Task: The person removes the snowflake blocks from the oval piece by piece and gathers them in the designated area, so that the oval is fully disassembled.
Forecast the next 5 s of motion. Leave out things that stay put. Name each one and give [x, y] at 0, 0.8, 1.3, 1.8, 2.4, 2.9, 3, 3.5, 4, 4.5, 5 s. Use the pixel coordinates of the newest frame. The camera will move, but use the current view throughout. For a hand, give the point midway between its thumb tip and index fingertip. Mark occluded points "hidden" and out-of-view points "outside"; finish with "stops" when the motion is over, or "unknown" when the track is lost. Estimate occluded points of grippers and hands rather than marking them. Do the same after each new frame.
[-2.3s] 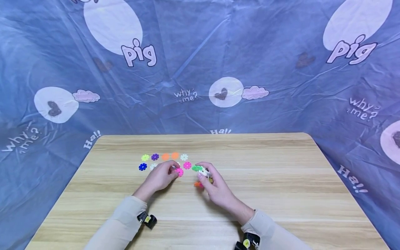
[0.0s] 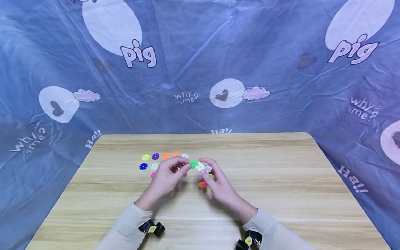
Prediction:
green snowflake block: [194, 164] [192, 164] [190, 158] [193, 157] [197, 156] stops
orange snowflake block: [202, 185] [203, 186] [206, 184] [207, 183] [207, 184] [207, 184] [208, 185] [207, 181] [206, 182] [204, 178] [203, 175]
left hand: [193, 167] [197, 168] [194, 160] [196, 156] [200, 156] [201, 158] [201, 158] [200, 153] [200, 165] stops

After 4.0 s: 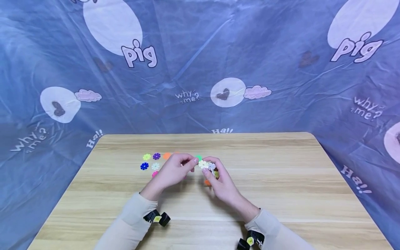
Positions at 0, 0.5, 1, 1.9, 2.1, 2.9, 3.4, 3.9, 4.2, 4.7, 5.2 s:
white snowflake block: [203, 165] [197, 163] [196, 165] [194, 165] [194, 165] [190, 167] [189, 168] [191, 171] [193, 171] [194, 174] [194, 174]
white snowflake block: [211, 166] [205, 165] [203, 165] [202, 166] [202, 166] [205, 164] [204, 163] [205, 164] stops
orange snowflake block: [208, 183] [206, 179] [205, 176] hidden hidden hidden hidden hidden hidden hidden [215, 174]

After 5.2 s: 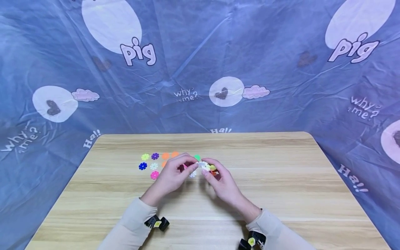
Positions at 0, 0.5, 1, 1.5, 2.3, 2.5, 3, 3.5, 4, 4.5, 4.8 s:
white snowflake block: [206, 167] [205, 165] [204, 167] [206, 164] [209, 163] [208, 163] [208, 164] [208, 164] [205, 165] [199, 165] [198, 165]
orange snowflake block: [214, 173] [219, 174] [219, 175] [222, 173] [225, 173] [224, 173] [223, 174] [224, 174] [221, 174] [217, 172] [218, 170]

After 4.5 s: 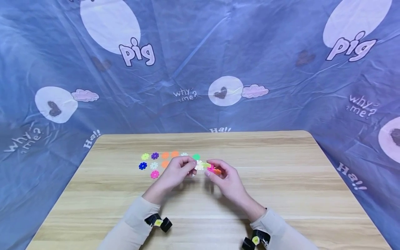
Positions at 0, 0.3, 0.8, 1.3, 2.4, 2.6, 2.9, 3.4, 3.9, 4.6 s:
white snowflake block: [199, 165] [198, 165] [197, 164] [196, 163] [199, 172] [200, 173] [201, 176] stops
yellow snowflake block: [206, 165] [206, 164] [204, 164] [205, 164] [209, 162] [209, 162] [209, 162] [208, 164] [204, 166] [198, 166]
left hand: [200, 167] [204, 169] [202, 167] [201, 166] [203, 174] [205, 176] [206, 178] [205, 178] [205, 169] [205, 170]

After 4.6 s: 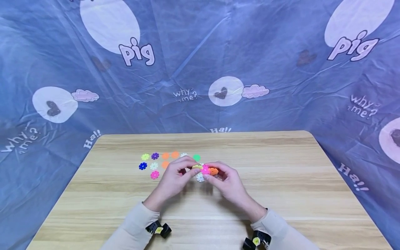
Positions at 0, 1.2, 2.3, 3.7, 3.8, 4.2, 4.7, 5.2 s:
yellow snowflake block: [198, 167] [186, 172] [184, 180] hidden hidden hidden hidden hidden
pink snowflake block: [206, 169] [205, 169] [206, 171] [201, 175] [200, 174] [196, 173] [195, 174] [195, 177]
orange snowflake block: [213, 171] [214, 171] [215, 172] [209, 175] [208, 174] [203, 173] [202, 175] [202, 177]
left hand: [204, 170] [189, 172] [186, 181] [202, 179] [201, 179] [197, 178] [200, 179] [199, 181]

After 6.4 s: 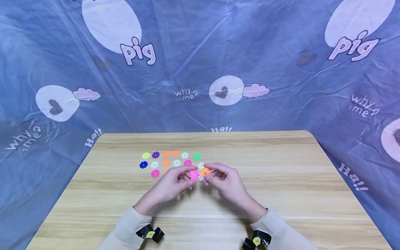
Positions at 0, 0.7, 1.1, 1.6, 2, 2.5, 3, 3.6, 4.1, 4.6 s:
pink snowflake block: [194, 175] [183, 177] [174, 184] stops
left hand: [200, 178] [188, 180] [179, 187] stops

